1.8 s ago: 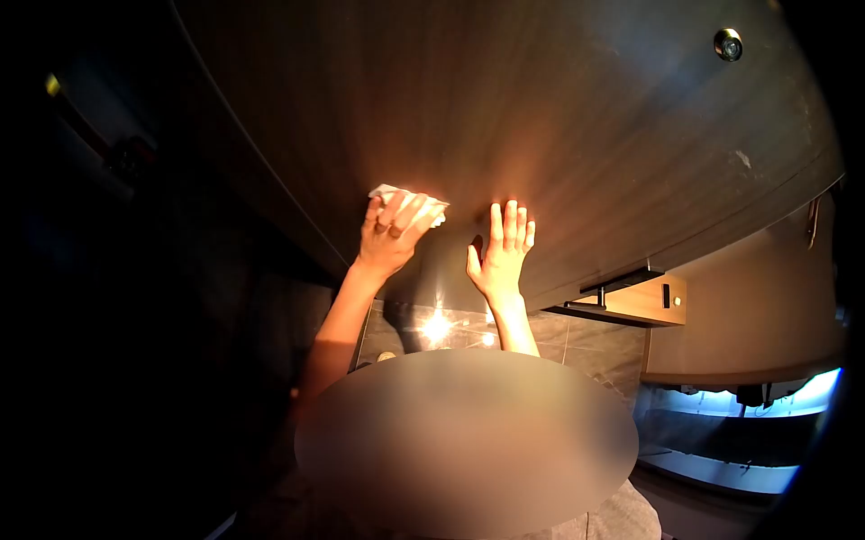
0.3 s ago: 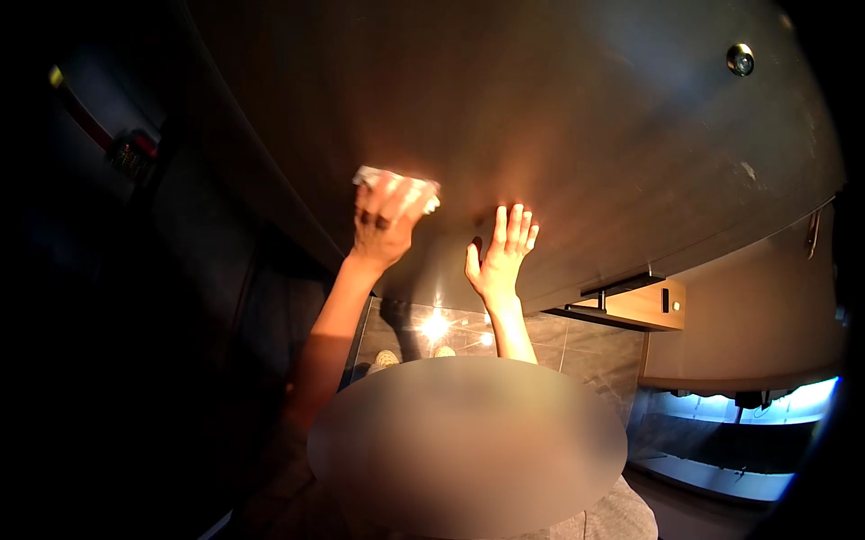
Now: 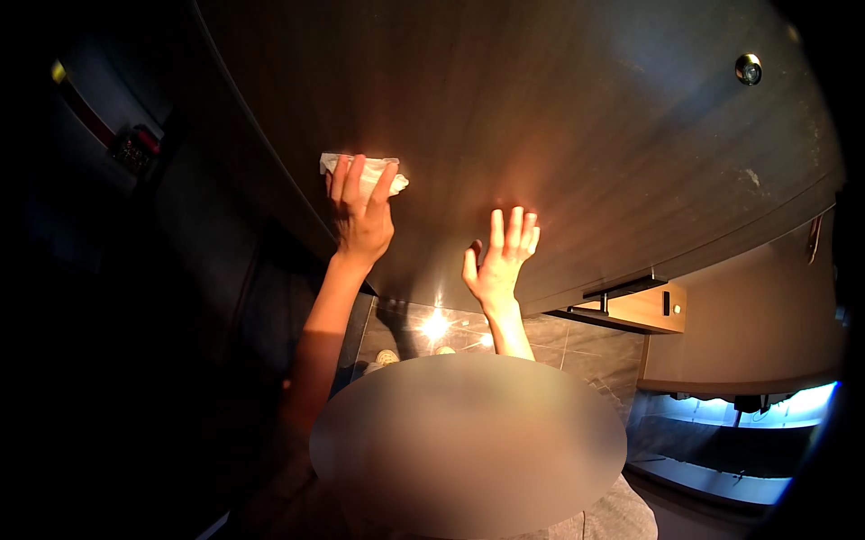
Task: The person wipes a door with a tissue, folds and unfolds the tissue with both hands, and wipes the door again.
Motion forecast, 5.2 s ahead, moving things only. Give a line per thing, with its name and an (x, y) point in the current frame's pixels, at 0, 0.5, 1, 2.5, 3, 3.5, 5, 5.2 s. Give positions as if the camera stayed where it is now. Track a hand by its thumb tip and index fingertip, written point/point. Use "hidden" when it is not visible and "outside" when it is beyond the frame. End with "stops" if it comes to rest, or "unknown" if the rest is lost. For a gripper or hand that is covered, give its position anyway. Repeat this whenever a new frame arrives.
white tissue: (365, 173) (382, 179) (382, 195) (311, 174) (477, 219) (529, 231) (572, 244) (564, 249)
left hand: (381, 191)/(397, 169) (399, 195)/(416, 180) (391, 211)/(408, 197) (337, 188)/(316, 158) (477, 236)/(496, 229) (500, 256)/(523, 239) (518, 258)/(538, 223) (524, 258)/(543, 225)
right hand: (476, 244)/(498, 210) (425, 245)/(414, 203) (425, 242)/(416, 200) (433, 246)/(416, 204) (483, 263)/(501, 233) (525, 251)/(544, 236) (570, 257)/(580, 243) (560, 261)/(566, 245)

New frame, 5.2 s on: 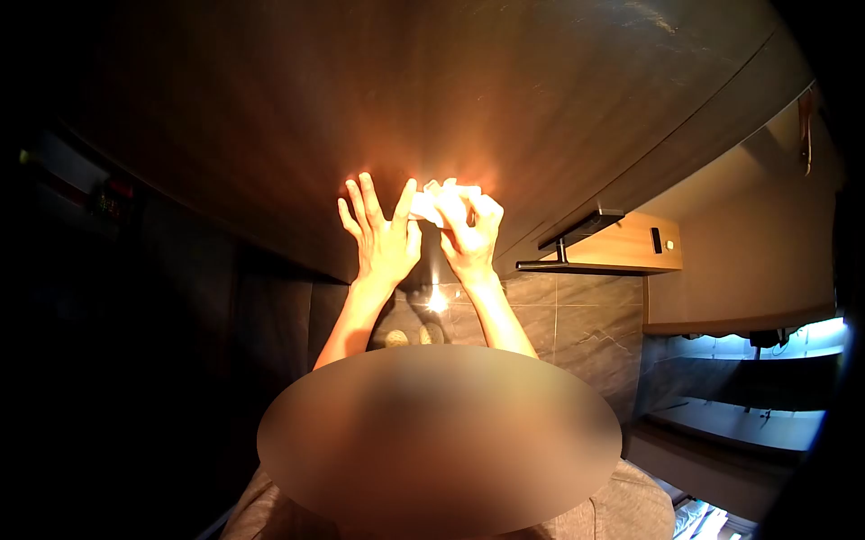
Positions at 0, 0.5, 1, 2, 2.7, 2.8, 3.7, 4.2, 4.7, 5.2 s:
white tissue: (445, 201) (467, 189) (466, 192) (548, 194) (563, 212) (570, 210) (572, 215) stops
left hand: (412, 220)/(410, 180) (425, 218)/(433, 180) (424, 220)/(434, 185) (493, 225)/(527, 193) unknown
right hand: (450, 215)/(439, 197) (477, 215)/(466, 187) (477, 218)/(466, 186) (557, 212)/(559, 192) (575, 230)/(577, 213) (580, 229)/(583, 211) (578, 230)/(579, 214) (582, 229)/(582, 217) stops

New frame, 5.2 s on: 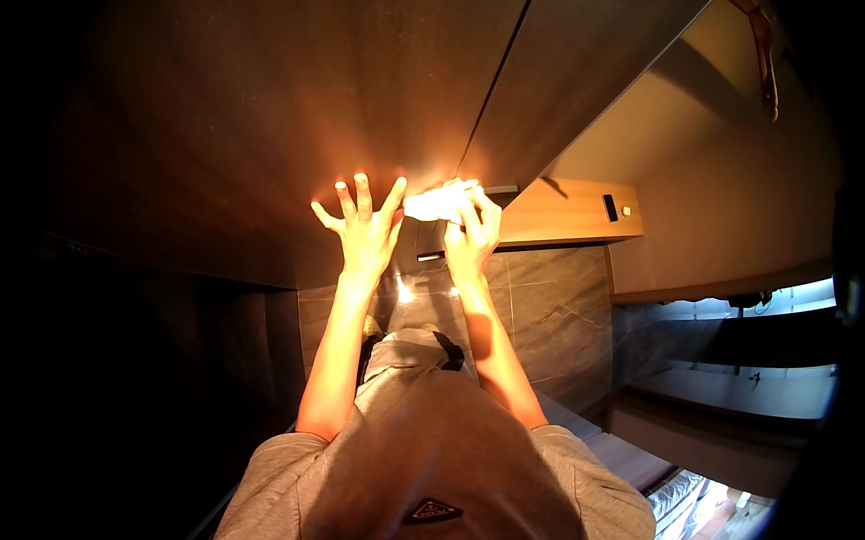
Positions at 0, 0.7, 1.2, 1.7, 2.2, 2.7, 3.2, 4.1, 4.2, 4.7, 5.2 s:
white tissue: (441, 201) (451, 195) (438, 201) (435, 203) (442, 197) (450, 192) (461, 183) (447, 190) (439, 197) (455, 193) (455, 193)
right hand: (460, 210)/(456, 198) (447, 218)/(457, 192) (442, 221)/(447, 197) (437, 221)/(440, 201) (444, 219)/(450, 197) (451, 212)/(461, 188) (458, 205)/(469, 180) (447, 211)/(455, 189) (444, 215)/(450, 193) (455, 213)/(468, 188) (457, 213)/(466, 185)

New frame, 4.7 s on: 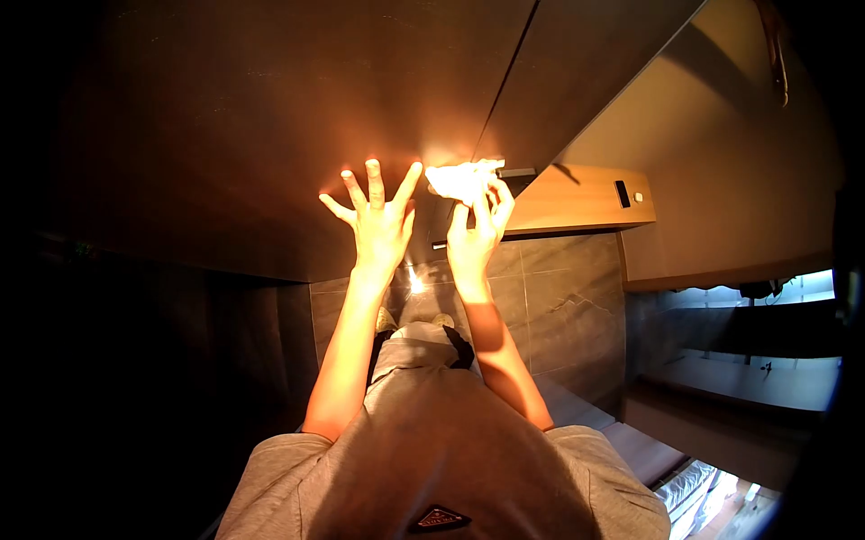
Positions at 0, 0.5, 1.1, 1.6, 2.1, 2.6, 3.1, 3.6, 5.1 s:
white tissue: (464, 180) (464, 180) (454, 183) (460, 177) (453, 184) (455, 193) (441, 175) (436, 189) (430, 237)
left hand: (412, 201)/(417, 166) (414, 200)/(417, 165) (428, 207)/(415, 161) (425, 206)/(416, 161) (418, 205)/(420, 164) (422, 205)/(416, 162) (443, 204)/(465, 184) (422, 176)/(443, 158) (436, 216)/(432, 197)
right hand: (465, 201)/(477, 174) (467, 201)/(476, 171) (466, 205)/(468, 174) (470, 191)/(475, 169) (466, 200)/(466, 172) (462, 209)/(467, 182) (464, 216)/(457, 182) (518, 214)/(511, 212) (442, 236)/(438, 229)

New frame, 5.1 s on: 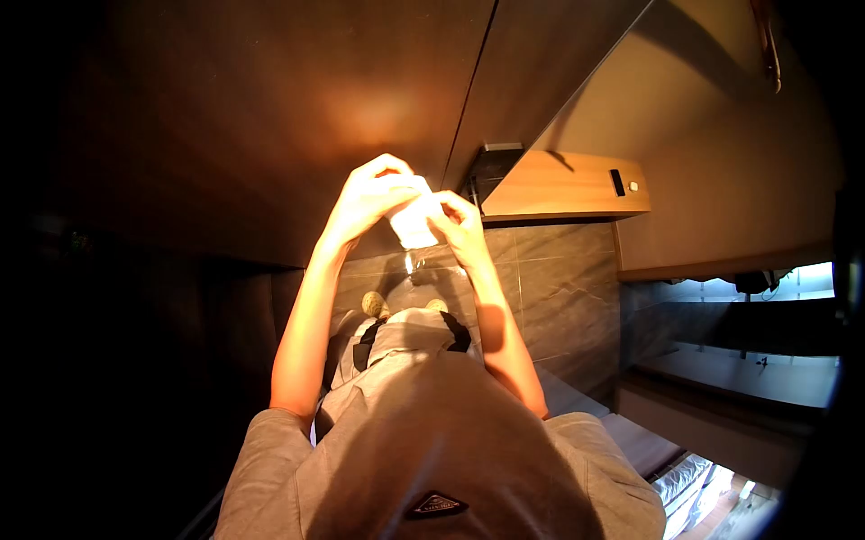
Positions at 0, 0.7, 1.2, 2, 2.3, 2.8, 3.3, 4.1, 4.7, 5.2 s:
white tissue: (412, 213) (422, 207) (421, 205) (419, 217) (415, 225) (417, 172) (451, 186) (447, 188) (444, 166) (417, 175)
left hand: (417, 191)/(414, 173) (420, 215)/(398, 170) (420, 231)/(403, 166) (428, 232)/(423, 182) (423, 213)/(408, 187) (404, 187)/(412, 157) (439, 219)/(463, 175) (446, 188)/(441, 166) (369, 193)/(384, 147) (359, 177)/(383, 144)
right hand: (424, 213)/(421, 206) (447, 209)/(441, 221) (445, 203)/(443, 189) (431, 226)/(432, 218) (432, 216)/(430, 205) (447, 190)/(450, 165) (461, 190)/(439, 172) (427, 221)/(454, 166) (418, 185)/(449, 156) (405, 194)/(421, 161)

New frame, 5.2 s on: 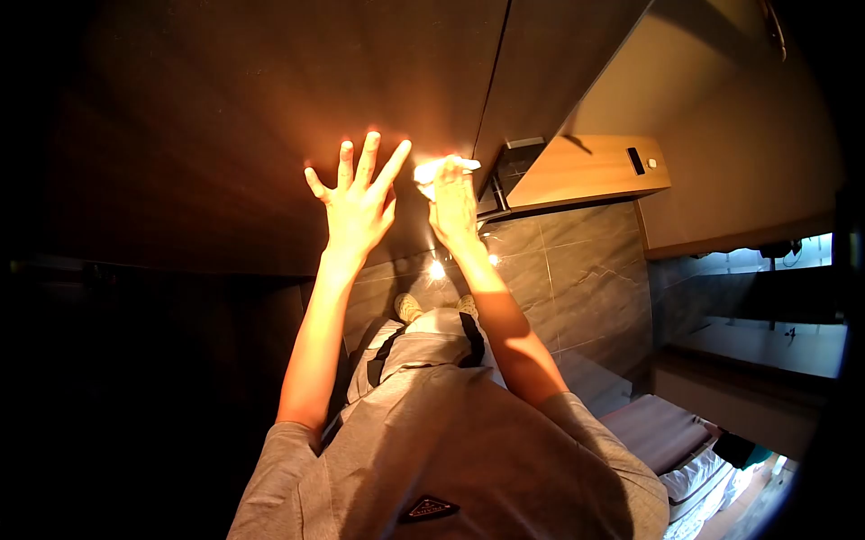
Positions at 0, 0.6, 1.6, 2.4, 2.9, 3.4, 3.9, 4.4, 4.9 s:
white tissue: (441, 173) (436, 174) (465, 161) (449, 169) (491, 151) (433, 169) (454, 160) (477, 154) (441, 163)
right hand: (430, 193)/(443, 159) (425, 189)/(443, 160) (453, 182)/(458, 162) (438, 195)/(439, 170) (481, 181)/(494, 146) (431, 200)/(420, 172) (453, 193)/(446, 164) (461, 187)/(477, 149) (424, 197)/(430, 162)

